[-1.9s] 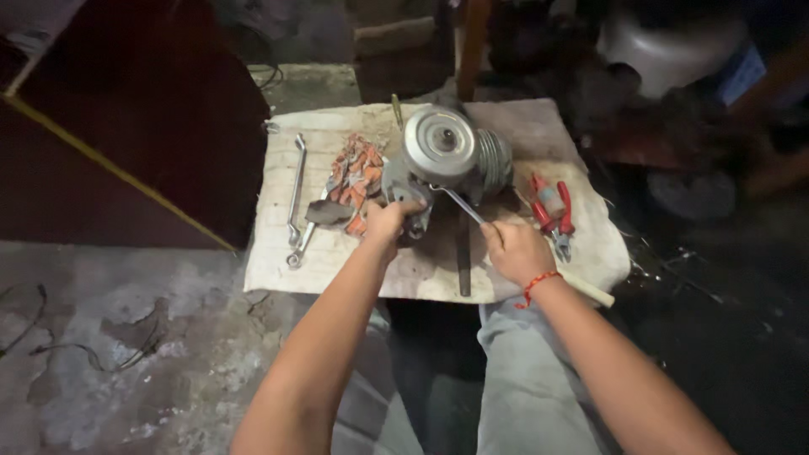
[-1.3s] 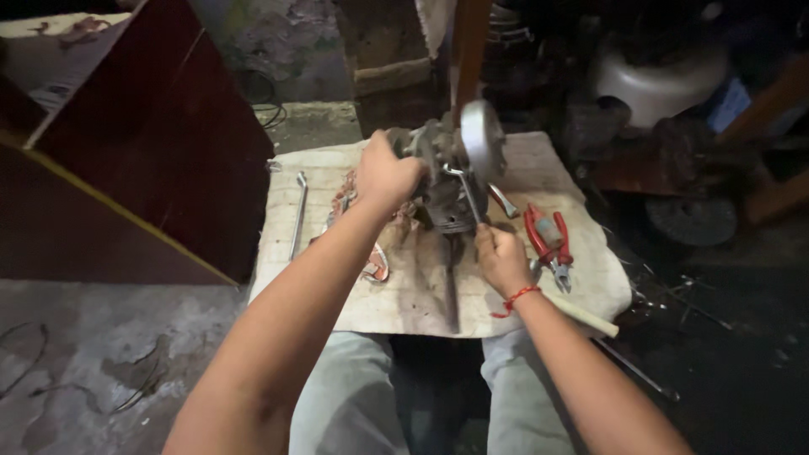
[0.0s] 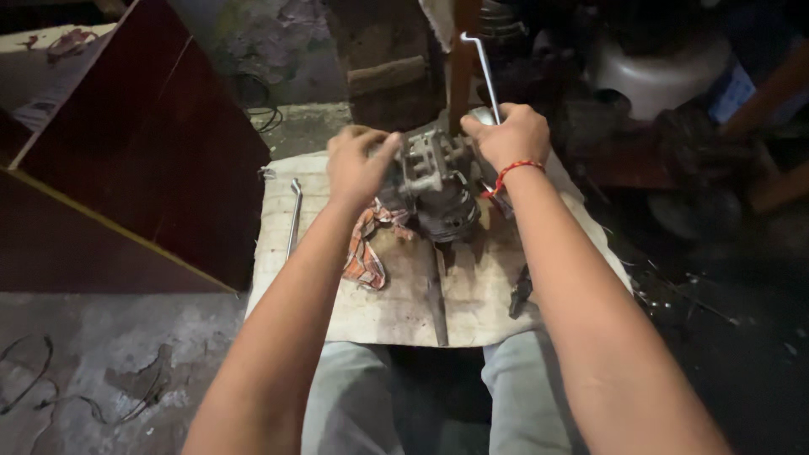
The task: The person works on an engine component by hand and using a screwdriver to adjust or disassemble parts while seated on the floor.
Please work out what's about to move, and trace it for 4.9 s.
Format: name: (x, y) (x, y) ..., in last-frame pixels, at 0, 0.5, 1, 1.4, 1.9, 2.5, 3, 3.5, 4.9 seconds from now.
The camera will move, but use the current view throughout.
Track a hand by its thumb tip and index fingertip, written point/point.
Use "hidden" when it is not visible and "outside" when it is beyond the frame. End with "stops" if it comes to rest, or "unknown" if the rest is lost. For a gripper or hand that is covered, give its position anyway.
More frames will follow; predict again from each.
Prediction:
small gray metal engine with flywheels: (437, 179) (427, 178) (445, 199) (426, 170) (425, 196) (436, 200) (428, 194) (435, 199) (434, 205)
silver offset ring wrench: (490, 88) (498, 87) (570, 136) (572, 133) (556, 172) (569, 177) (531, 168) (481, 285) (478, 257)
left hand: (404, 137)/(386, 132) (377, 150)/(394, 147) (392, 205)/(379, 152) (369, 179)/(357, 122) (385, 205)/(371, 171) (390, 207)/(385, 175) (440, 219)/(418, 171) (434, 247)/(425, 175) (433, 255)/(426, 181)
right hand: (465, 120)/(489, 122) (472, 134)/(491, 123) (529, 143)/(508, 152) (528, 132)/(505, 124) (510, 166)/(490, 160) (517, 171)/(497, 174) (516, 191)/(520, 184) (492, 315)/(491, 295) (471, 261)/(470, 252)

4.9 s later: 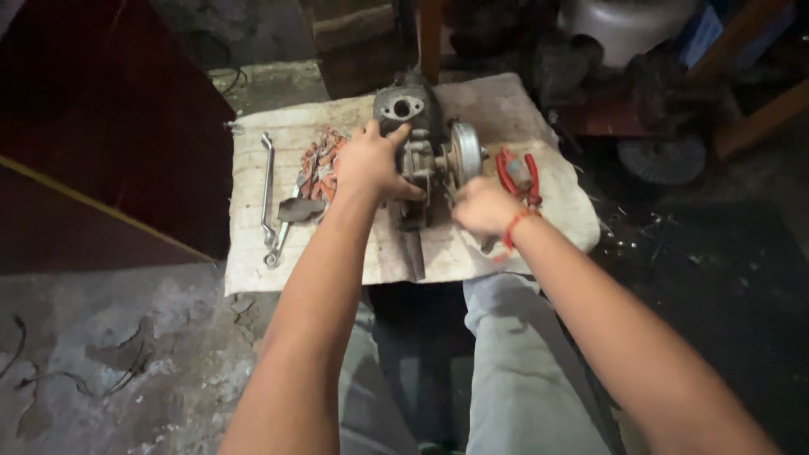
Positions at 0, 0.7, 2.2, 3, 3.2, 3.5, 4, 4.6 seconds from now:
silver offset ring wrench: (461, 205) (459, 212) (454, 219) (455, 216) (451, 217) (465, 219) (464, 198) (467, 205)
left hand: (416, 204)/(406, 127) (420, 197)/(402, 130) (406, 195)/(386, 128) (418, 191)/(400, 123) (414, 191)/(395, 124) (419, 190)/(399, 122) stops
right hand: (455, 208)/(454, 200) (449, 219)/(467, 224) (445, 234)/(462, 228) (464, 235)/(465, 228) (452, 242)/(459, 223) (459, 232)/(461, 218) (476, 203)/(470, 209) (460, 206)/(458, 206)

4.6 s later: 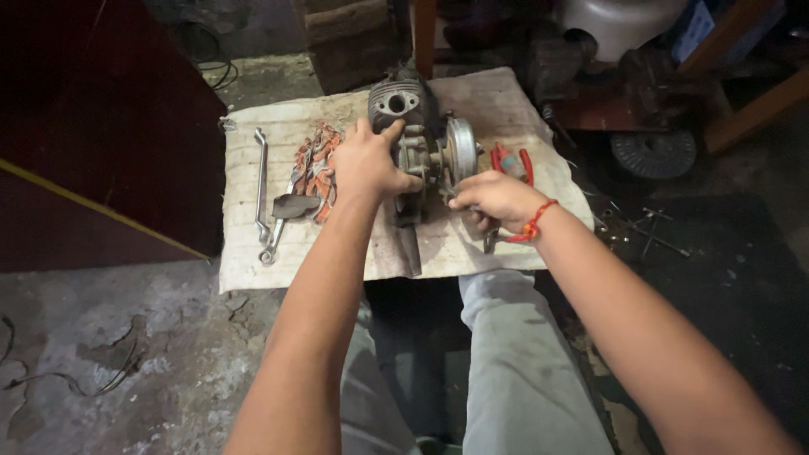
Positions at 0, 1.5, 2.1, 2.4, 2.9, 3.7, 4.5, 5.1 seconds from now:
silver offset ring wrench: (461, 202) (459, 223) (453, 226) (448, 227) (444, 227) (461, 216) (456, 200) (453, 206)
right hand: (454, 204)/(451, 203) (462, 235)/(454, 207) (457, 249)/(451, 216) (451, 263)/(449, 222) (438, 241)/(448, 234) (461, 229)/(468, 230) (447, 202)/(459, 195) (450, 211)/(451, 201)

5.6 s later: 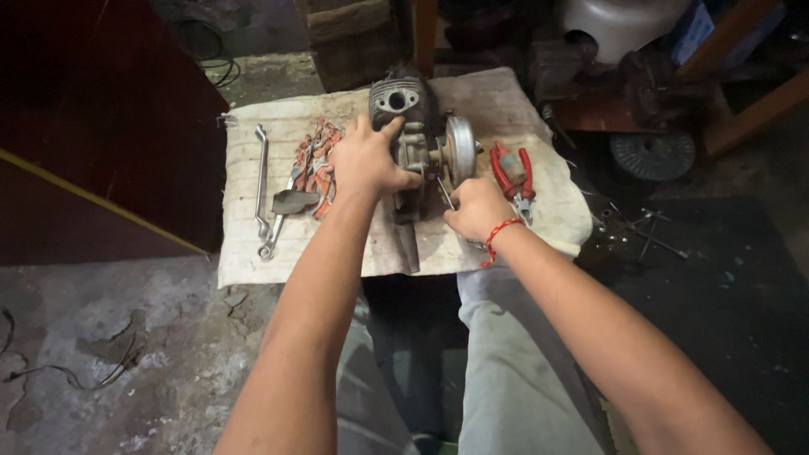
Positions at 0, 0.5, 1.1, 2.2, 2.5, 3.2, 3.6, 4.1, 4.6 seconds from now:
right hand: (448, 214)/(454, 209) (447, 222)/(453, 219) (444, 230)/(448, 220) (443, 224)/(445, 212) (453, 222)/(451, 210) (448, 203)/(456, 198) (448, 211)/(451, 200) (438, 234)/(442, 214) (436, 219)/(444, 210)

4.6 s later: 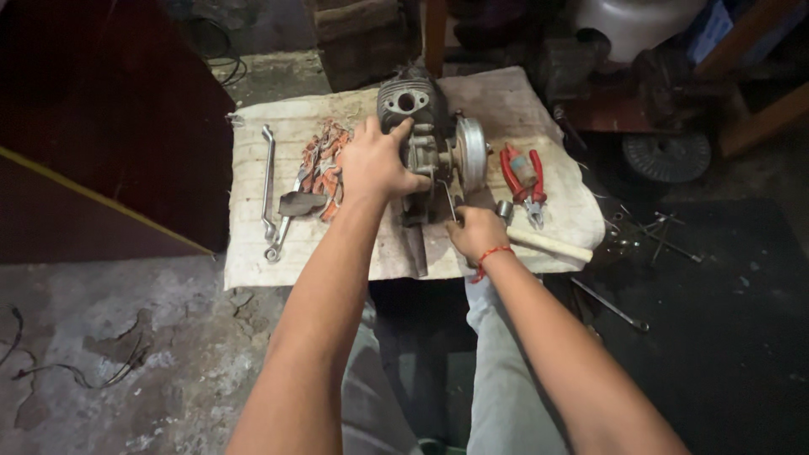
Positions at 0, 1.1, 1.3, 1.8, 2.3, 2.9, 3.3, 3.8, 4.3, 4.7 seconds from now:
right hand: (447, 225)/(455, 215) (446, 192)/(438, 191) (446, 190)/(439, 187) (441, 193)/(437, 187) (445, 194)/(442, 180) (443, 191)/(440, 186) (441, 193)/(438, 188) (445, 197)/(441, 188) (449, 248)/(468, 227) (456, 244)/(465, 232)

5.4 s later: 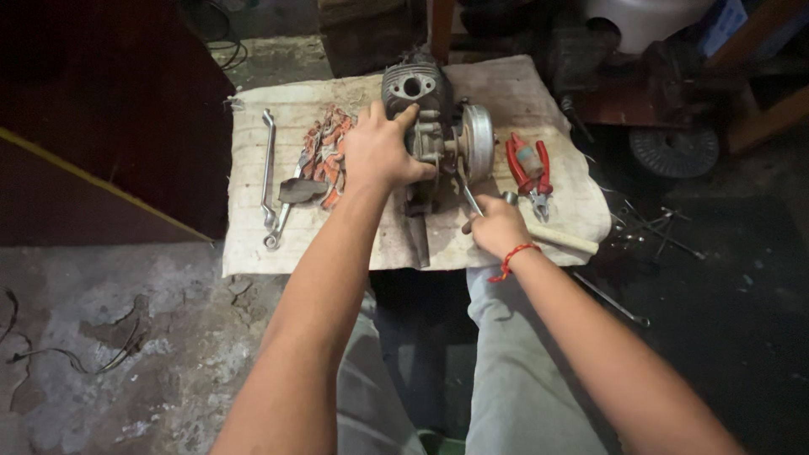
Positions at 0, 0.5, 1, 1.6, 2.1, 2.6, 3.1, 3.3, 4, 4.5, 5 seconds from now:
silver offset ring wrench: (477, 207) (474, 196) (469, 195) (468, 207) (465, 215) (459, 217) (458, 214) (459, 215) (458, 216) (463, 210) (469, 205)
right hand: (474, 214)/(468, 208) (480, 220)/(472, 187) (460, 198)/(460, 203) (459, 218)/(454, 203) (460, 238)/(455, 196) (451, 238)/(459, 202) (451, 217)/(455, 210) (452, 217)/(455, 210) (451, 228)/(458, 210) (455, 215)/(460, 201) (461, 216)/(462, 217)

